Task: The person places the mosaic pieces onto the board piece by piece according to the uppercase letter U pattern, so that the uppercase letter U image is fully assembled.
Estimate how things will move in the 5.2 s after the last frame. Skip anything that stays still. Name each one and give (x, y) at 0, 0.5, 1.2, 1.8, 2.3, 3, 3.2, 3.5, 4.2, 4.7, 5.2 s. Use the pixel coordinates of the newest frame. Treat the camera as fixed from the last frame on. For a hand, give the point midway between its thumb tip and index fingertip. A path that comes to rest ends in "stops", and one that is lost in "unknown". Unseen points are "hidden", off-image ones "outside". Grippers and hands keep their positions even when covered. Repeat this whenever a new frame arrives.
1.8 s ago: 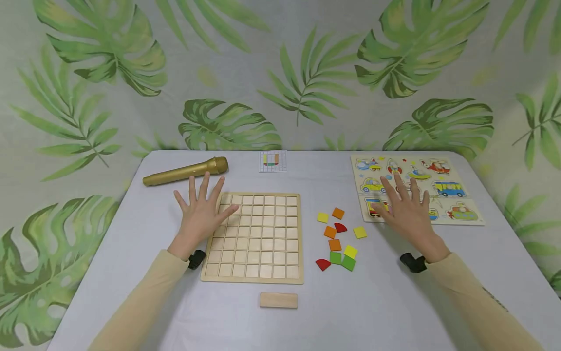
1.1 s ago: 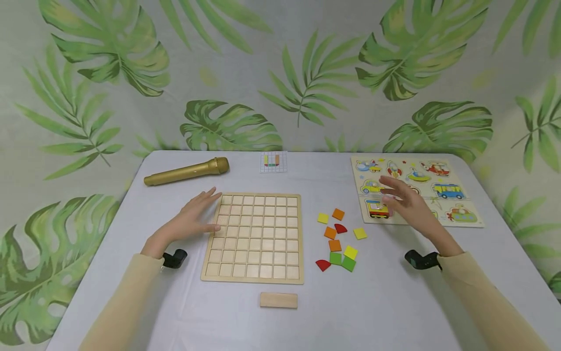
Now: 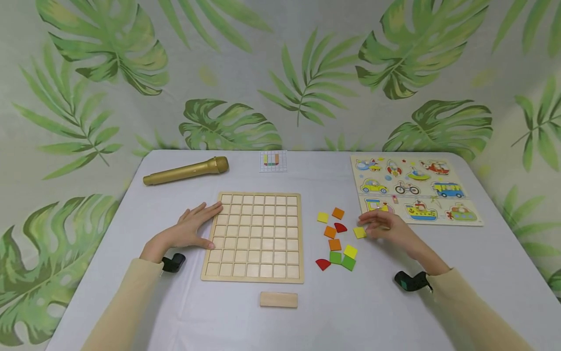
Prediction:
yellow square tile: (359, 232) (360, 232) (361, 234) (341, 218) (307, 204) (260, 201) (249, 203) (240, 207) stops
right hand: (364, 224) (362, 228) (364, 229) (345, 213) (310, 199) (265, 197) (254, 199) (244, 202) (243, 204) (244, 201) (279, 190)

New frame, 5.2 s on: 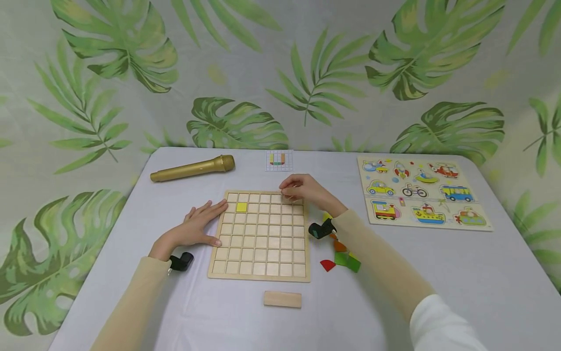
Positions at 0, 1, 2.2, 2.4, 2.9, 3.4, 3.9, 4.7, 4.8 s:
yellow square tile: (327, 215) (327, 215) (327, 217) (327, 217) (324, 217) (303, 209) (277, 206) (252, 207) (252, 207)
right hand: (285, 190) (335, 201) (330, 217) (329, 217) (326, 214) (305, 205) (279, 201) (256, 203) (256, 203)

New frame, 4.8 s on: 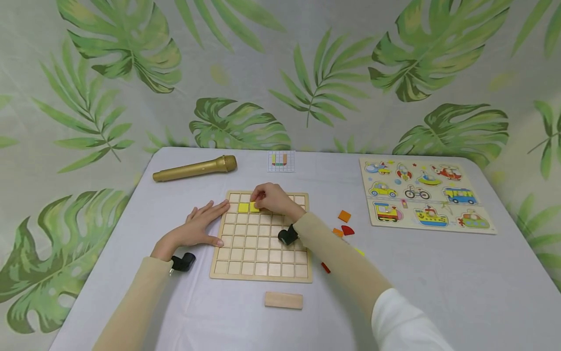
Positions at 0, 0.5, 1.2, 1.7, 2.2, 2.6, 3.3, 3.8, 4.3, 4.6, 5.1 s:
yellow square tile: (254, 208) (254, 208) (255, 208) (255, 207) (249, 211) (242, 217) stops
right hand: (258, 204) (259, 205) (269, 199) (260, 206) (255, 205) (249, 212) (251, 210) (286, 203) (323, 211) (341, 217) (354, 231)

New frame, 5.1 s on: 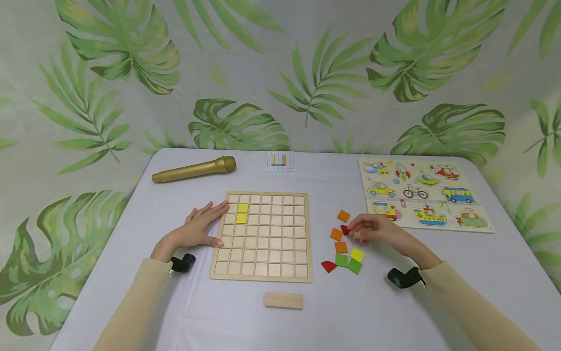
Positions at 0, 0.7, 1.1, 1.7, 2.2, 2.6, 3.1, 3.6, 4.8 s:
yellow square tile: (357, 254) (356, 254) (355, 253) (355, 251) (332, 239) (302, 232) (266, 228) (247, 227) (240, 229)
right hand: (353, 231) (355, 248) (355, 251) (356, 247) (333, 234) (304, 227) (270, 223) (252, 222) (245, 225)

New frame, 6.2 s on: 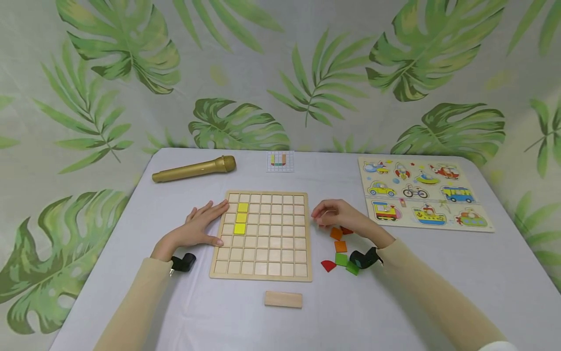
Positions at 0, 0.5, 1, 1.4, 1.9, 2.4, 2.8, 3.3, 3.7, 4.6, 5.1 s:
red quarter-circle tile: (328, 265) (328, 265) (328, 265) (327, 265) (327, 264) (323, 257) (312, 249) (283, 242) (261, 238) (238, 240) (237, 241)
right hand: (318, 218) (324, 232) (330, 249) (330, 262) (328, 264) (324, 256) (312, 247) (288, 239) (268, 234) (243, 237) (244, 237)

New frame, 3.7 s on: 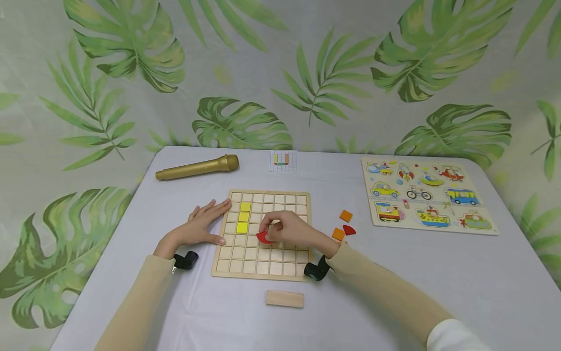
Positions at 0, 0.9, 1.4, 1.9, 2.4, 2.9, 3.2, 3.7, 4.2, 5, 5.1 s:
red quarter-circle tile: (263, 237) (240, 239) stops
right hand: (270, 234) (245, 236) (246, 237) (259, 230) (295, 224) (328, 225) (339, 233) (352, 255) (354, 263) stops

